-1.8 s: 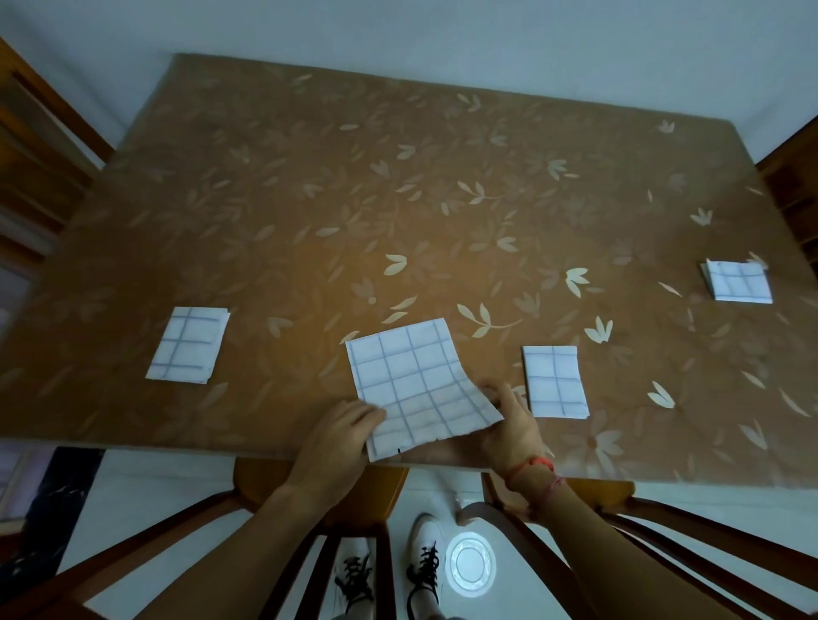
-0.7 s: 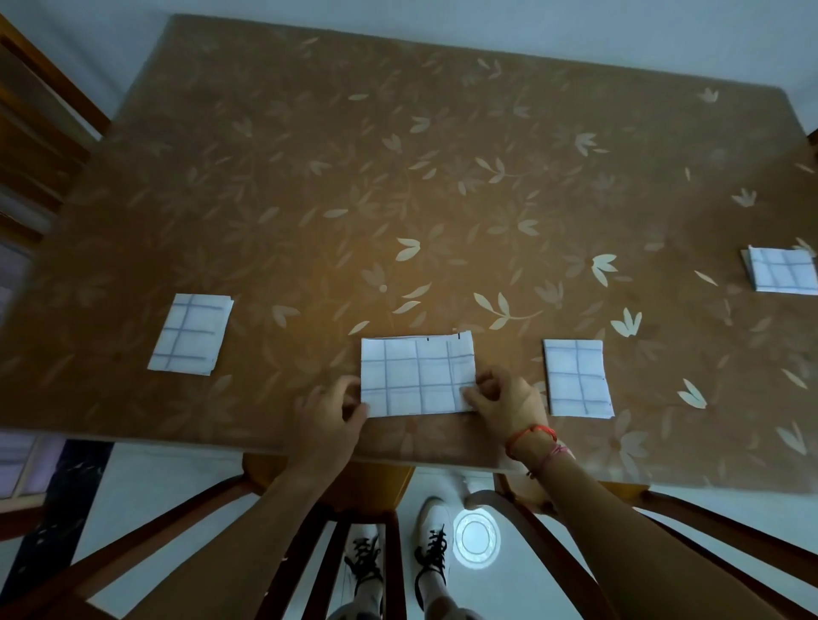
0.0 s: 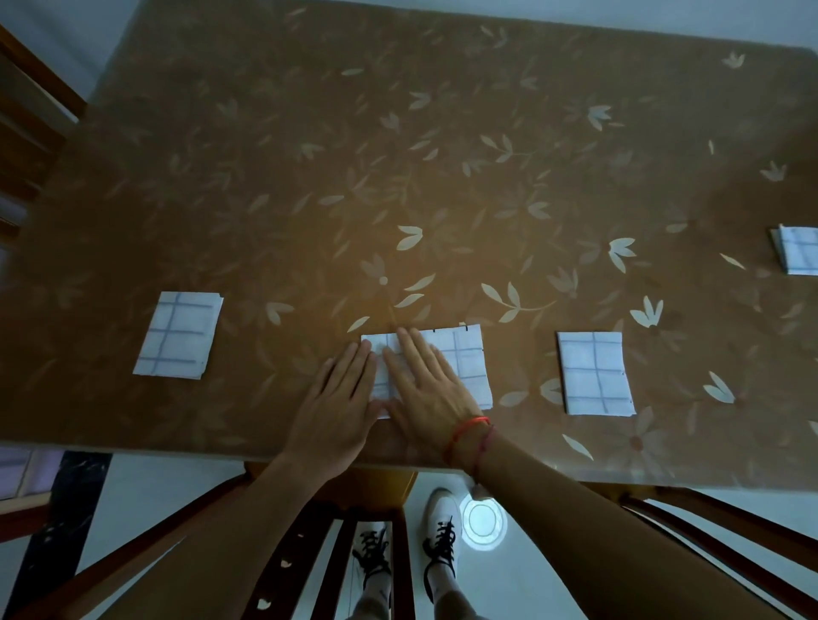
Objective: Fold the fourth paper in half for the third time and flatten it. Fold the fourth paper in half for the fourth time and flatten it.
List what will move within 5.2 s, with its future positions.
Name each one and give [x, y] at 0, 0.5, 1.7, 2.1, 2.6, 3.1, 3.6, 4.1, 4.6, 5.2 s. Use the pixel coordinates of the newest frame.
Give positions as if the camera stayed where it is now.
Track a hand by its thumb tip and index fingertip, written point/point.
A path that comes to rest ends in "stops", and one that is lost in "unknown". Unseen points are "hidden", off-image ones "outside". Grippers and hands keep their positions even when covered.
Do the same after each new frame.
white checked paper napkin: [424, 371] [422, 372] [425, 372] [427, 373] [438, 380] [436, 406] [433, 388] [433, 383] stops
left hand: [379, 396]/[368, 353] [376, 394]/[366, 354] [380, 397]/[369, 349] [370, 385]/[370, 353] [395, 442]/[403, 395] [390, 441]/[395, 432] [387, 411]/[390, 416] [392, 391]/[390, 374] [390, 399]/[392, 368] [395, 399]/[393, 364]
right hand: [384, 394]/[392, 348] [446, 392]/[464, 348] [465, 333]/[460, 306] [461, 342]/[456, 341] [464, 412]/[459, 410] [492, 434]/[473, 409] [462, 429]/[461, 416] [460, 385]/[466, 372] [460, 375]/[474, 360] [404, 390]/[411, 357]

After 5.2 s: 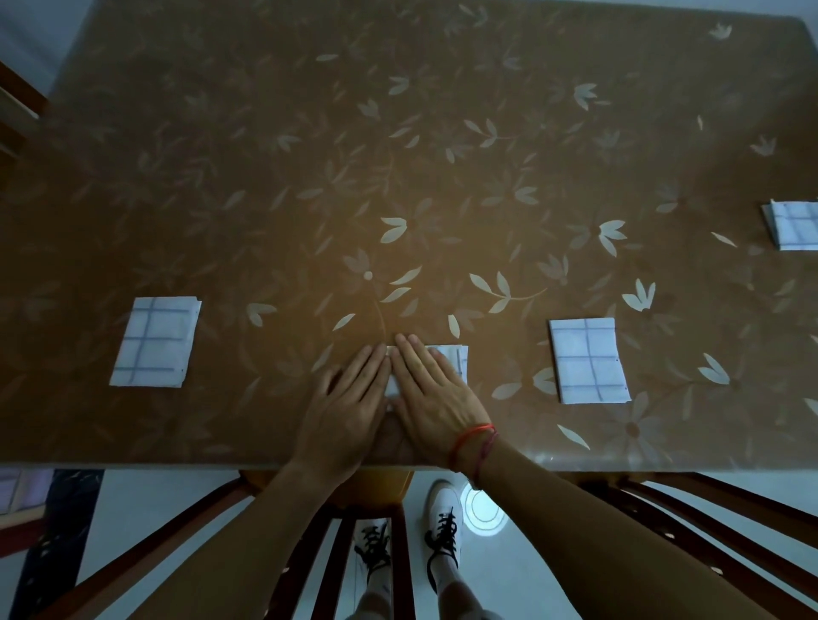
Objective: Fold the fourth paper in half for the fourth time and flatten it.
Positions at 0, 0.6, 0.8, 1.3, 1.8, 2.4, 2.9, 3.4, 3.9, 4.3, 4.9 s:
white checked paper napkin: [427, 375] [423, 378] [425, 380] [428, 387] [436, 377] [423, 338] outside hidden hidden outside outside
left hand: [385, 398]/[381, 361] [386, 393]/[386, 362] [386, 397]/[394, 360] [393, 375]/[390, 332] [395, 349]/[375, 303] [362, 341]/[363, 328] outside unknown
right hand: [393, 389]/[401, 353] [449, 405]/[459, 366] [446, 397]/[448, 351] [474, 374]/[466, 336] [464, 353]/[457, 355] [481, 298]/[482, 315] outside unknown

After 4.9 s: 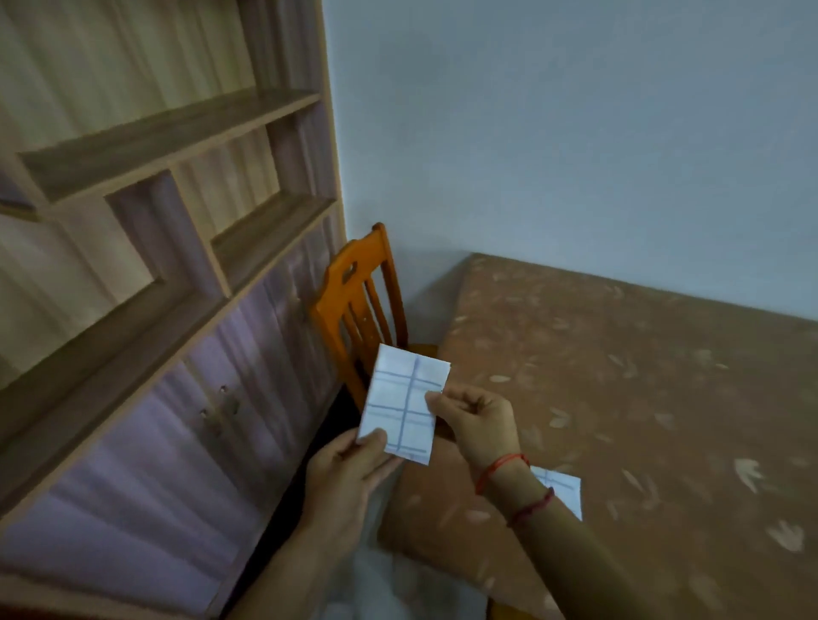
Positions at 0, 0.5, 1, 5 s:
white checked paper napkin: [404, 404] [461, 342] [512, 337] [533, 310]
left hand: [382, 433]/[386, 423] [440, 330]/[445, 329] [488, 334]/[488, 330] [510, 300]/[510, 303]
right hand: [428, 397]/[426, 397] [482, 336]/[483, 336] [533, 339]/[536, 341] [557, 303]/[544, 306]

